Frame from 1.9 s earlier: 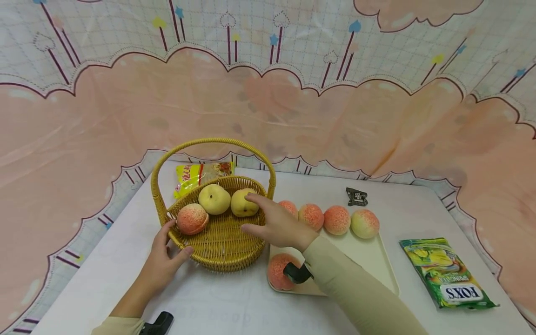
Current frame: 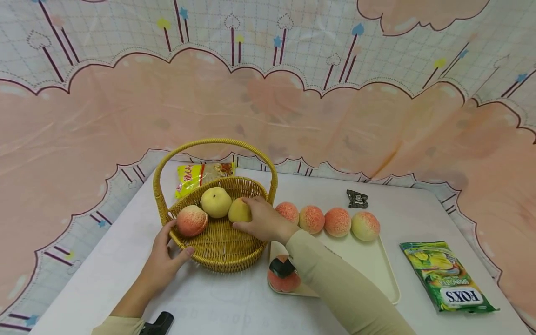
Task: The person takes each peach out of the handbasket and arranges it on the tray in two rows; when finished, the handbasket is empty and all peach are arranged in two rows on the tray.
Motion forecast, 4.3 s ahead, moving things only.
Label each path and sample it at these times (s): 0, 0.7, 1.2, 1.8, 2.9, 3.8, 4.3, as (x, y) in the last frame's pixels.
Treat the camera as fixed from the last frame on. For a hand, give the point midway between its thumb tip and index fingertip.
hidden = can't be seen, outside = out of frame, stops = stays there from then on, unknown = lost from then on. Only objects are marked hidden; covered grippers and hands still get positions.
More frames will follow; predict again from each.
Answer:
yellow peach with red blush: (241, 211) (239, 219) (238, 232) (238, 234) (237, 234) (261, 224) (286, 222)
right hand: (232, 211) (232, 216) (231, 221) (230, 229) (230, 228) (255, 219) (283, 218)

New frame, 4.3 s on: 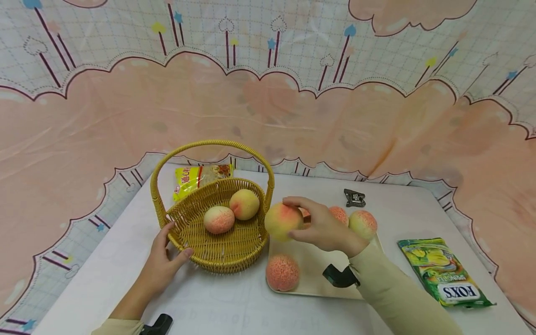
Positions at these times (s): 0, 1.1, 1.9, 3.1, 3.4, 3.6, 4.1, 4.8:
yellow peach with red blush: (283, 221) (319, 250) (321, 269) (318, 272) stops
right hand: (280, 217) (314, 244) (316, 263) (319, 266) (315, 264) (312, 265) stops

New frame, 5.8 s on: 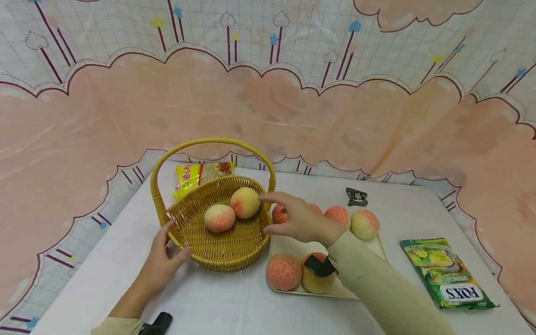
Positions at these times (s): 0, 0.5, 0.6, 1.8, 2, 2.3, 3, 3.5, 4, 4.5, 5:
pink speckled peach: (219, 218) (219, 218) (219, 218) (218, 219) (220, 220) (220, 221) (220, 226) stops
right hand: (256, 214) (228, 207) (226, 207) (212, 219) (213, 219) (214, 221) (213, 226) stops

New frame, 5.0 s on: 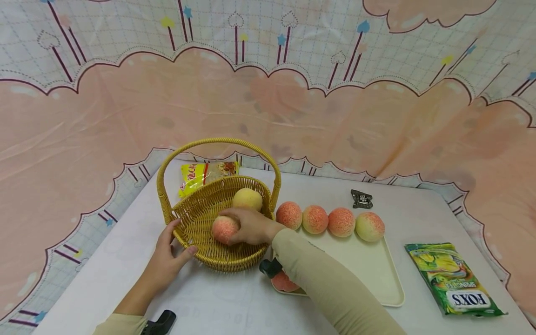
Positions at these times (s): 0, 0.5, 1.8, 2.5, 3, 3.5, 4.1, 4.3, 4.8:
pink speckled peach: (225, 230) (225, 227) (291, 229) (340, 241) (359, 255) (362, 271) (358, 279) stops
right hand: (217, 228) (216, 224) (285, 224) (334, 235) (354, 248) (358, 263) (353, 271) stops

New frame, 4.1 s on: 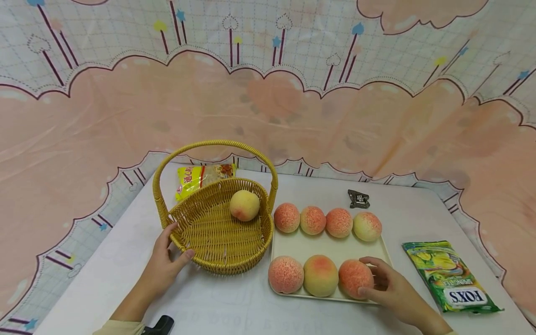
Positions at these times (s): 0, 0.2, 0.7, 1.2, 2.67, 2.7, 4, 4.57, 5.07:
right hand: (352, 271) (350, 272) (349, 272) (349, 268) (290, 223) (287, 222) (226, 210) (228, 206) (228, 205)

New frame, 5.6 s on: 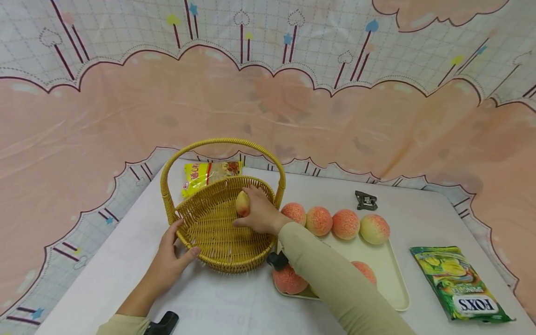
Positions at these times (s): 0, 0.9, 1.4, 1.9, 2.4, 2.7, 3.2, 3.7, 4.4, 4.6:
yellow peach with red blush: (246, 204) (242, 207) (239, 212) (236, 217) (233, 226) (231, 227) (232, 224) (236, 220) (264, 224) (279, 225)
right hand: (233, 203) (231, 205) (229, 210) (227, 216) (225, 223) (224, 225) (225, 223) (230, 217) (258, 220) (274, 222)

